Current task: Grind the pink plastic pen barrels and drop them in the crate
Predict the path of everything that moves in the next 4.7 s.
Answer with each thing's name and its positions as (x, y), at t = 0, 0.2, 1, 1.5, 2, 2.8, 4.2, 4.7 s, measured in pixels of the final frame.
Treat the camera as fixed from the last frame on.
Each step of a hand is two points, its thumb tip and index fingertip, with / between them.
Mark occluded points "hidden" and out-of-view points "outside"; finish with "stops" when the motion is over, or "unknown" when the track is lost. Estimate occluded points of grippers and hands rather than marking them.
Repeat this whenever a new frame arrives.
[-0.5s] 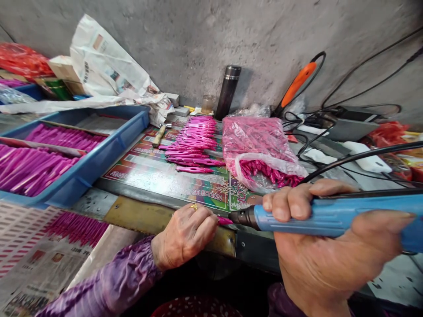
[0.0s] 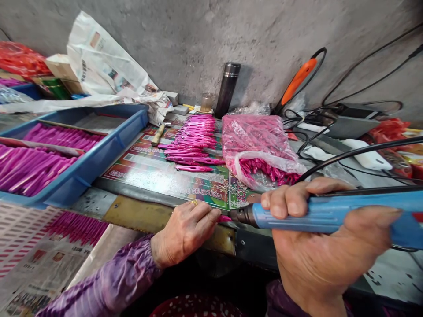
blue electric rotary tool: (336, 214) (335, 216) (335, 217) (334, 217) (342, 220) (320, 287) (269, 288) (261, 276)
pink plastic pen barrel: (202, 216) (203, 216) (203, 216) (203, 215) (201, 214) (195, 271) (193, 280) (193, 278)
left hand: (218, 220)/(221, 216) (216, 220)/(221, 215) (213, 221)/(221, 216) (214, 221)/(220, 216) (213, 214)/(218, 213) (214, 256)/(210, 257) (215, 250)/(206, 260) (213, 249)/(206, 259)
right hand: (409, 204)/(316, 195) (416, 206)/(323, 197) (407, 207)/(320, 198) (409, 207)/(322, 199) outside/(332, 199) unknown

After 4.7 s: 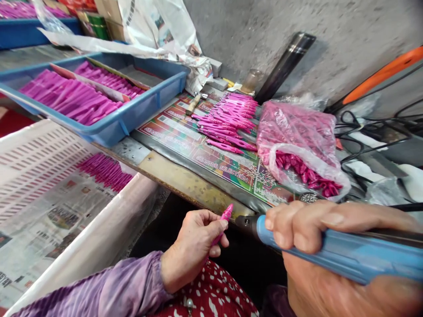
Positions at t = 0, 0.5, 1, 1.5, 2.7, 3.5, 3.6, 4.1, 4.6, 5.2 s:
blue electric rotary tool: (340, 249) (318, 235) (324, 246) (306, 238) (402, 259) outside outside outside outside outside
pink plastic pen barrel: (215, 238) (215, 236) (213, 236) (211, 235) (206, 222) (166, 142) stops
pink plastic pen barrel: (225, 147) (225, 147) (225, 147) (225, 147) (225, 147) (225, 147) (225, 147) (222, 148) (223, 150) (231, 171)
left hand: (236, 221)/(223, 228) (230, 222)/(225, 229) (227, 222)/(225, 228) (231, 221)/(225, 228) (223, 214)/(219, 220) (195, 144)/(199, 147) (212, 150)/(212, 154) (227, 150)/(226, 154) (226, 152)/(229, 154) (239, 175)/(246, 176)

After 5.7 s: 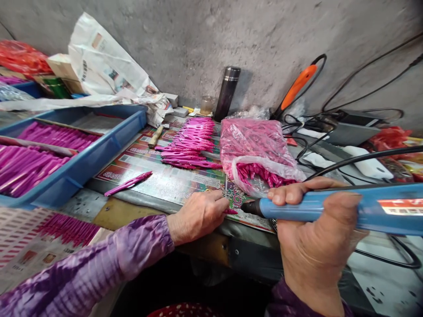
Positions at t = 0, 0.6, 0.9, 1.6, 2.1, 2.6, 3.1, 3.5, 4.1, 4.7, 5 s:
blue electric rotary tool: (347, 210) (362, 213) (368, 215) (372, 221) (377, 226) (375, 227) (377, 228) (379, 229) (379, 230) (378, 234) (375, 233)
right hand: (350, 189)/(313, 190) (385, 200)/(316, 193) (391, 202)/(319, 193) (400, 210)/(324, 197) (412, 217)/(329, 201) (403, 214)/(326, 203) (392, 213)/(325, 202) (391, 210)/(327, 203) (385, 209)/(324, 202) (383, 213)/(324, 206) (379, 214)/(322, 205)

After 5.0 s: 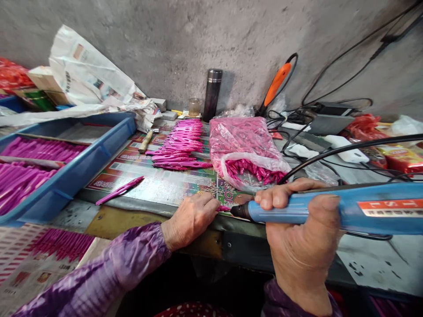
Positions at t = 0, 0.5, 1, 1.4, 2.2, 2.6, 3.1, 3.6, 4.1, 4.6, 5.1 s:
blue electric rotary tool: (334, 210) (337, 211) (338, 210) (340, 212) (359, 226) (344, 263) (301, 291) (272, 311) (243, 315) (246, 308) (231, 308)
pink plastic pen barrel: (204, 210) (204, 211) (204, 210) (204, 212) (202, 211) (194, 234) (182, 276) (190, 289) (194, 282) stops
left hand: (216, 207)/(214, 213) (216, 208)/(214, 214) (219, 208)/(215, 213) (216, 207)/(214, 215) (215, 207)/(215, 210) (210, 229)/(213, 233) (200, 263)/(198, 264) (209, 266)/(204, 269) (210, 257)/(202, 266) stops
right hand: (333, 192)/(296, 190) (339, 194)/(297, 191) (332, 193)/(297, 193) (334, 194)/(296, 193) (344, 207)/(303, 200) (351, 251)/(297, 226) unknown

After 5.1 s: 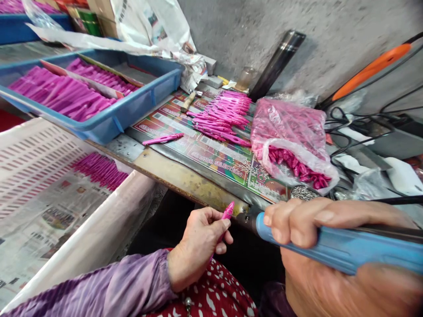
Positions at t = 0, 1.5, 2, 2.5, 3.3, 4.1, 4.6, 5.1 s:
blue electric rotary tool: (344, 248) (309, 223) (340, 241) (377, 240) (413, 213) (408, 219) (421, 223) outside
pink plastic pen barrel: (219, 232) (218, 231) (216, 231) (175, 162) (164, 144) stops
pink plastic pen barrel: (235, 139) (235, 139) (235, 139) (235, 139) (235, 139) (235, 139) (234, 140) (231, 156)
left hand: (237, 220)/(227, 225) (231, 221)/(228, 225) (230, 219)/(226, 223) (179, 162)/(184, 163) (180, 144)/(184, 144) (242, 142)/(240, 144) (241, 139)/(239, 145) (242, 161)/(242, 162)

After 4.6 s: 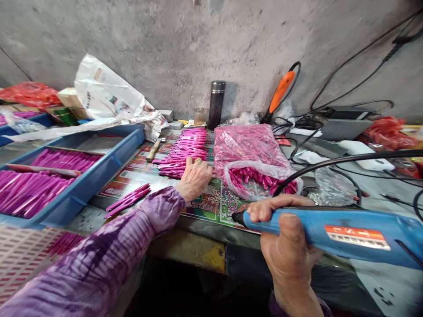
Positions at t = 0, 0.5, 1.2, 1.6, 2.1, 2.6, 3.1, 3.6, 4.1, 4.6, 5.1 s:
blue electric rotary tool: (334, 233) (337, 234) (311, 245) (299, 245) (304, 247) (314, 230) (305, 227) (303, 243) (298, 245) (304, 245) (305, 249)
pink plastic pen barrel: (200, 174) (194, 194) (197, 241) stops
left hand: (205, 172)/(207, 177) (205, 196)/(207, 197) (212, 244)/(214, 246) (209, 244)/(211, 252) (209, 244)/(216, 237) (207, 251)/(216, 243) (208, 251)/(216, 243) (208, 249)/(213, 249) (208, 246)/(216, 235) (209, 249)/(216, 240) (209, 249)/(216, 241)
right hand: (285, 212)/(276, 207) (291, 214)/(276, 209) (389, 258)/(297, 224) (376, 246)/(286, 223) unknown

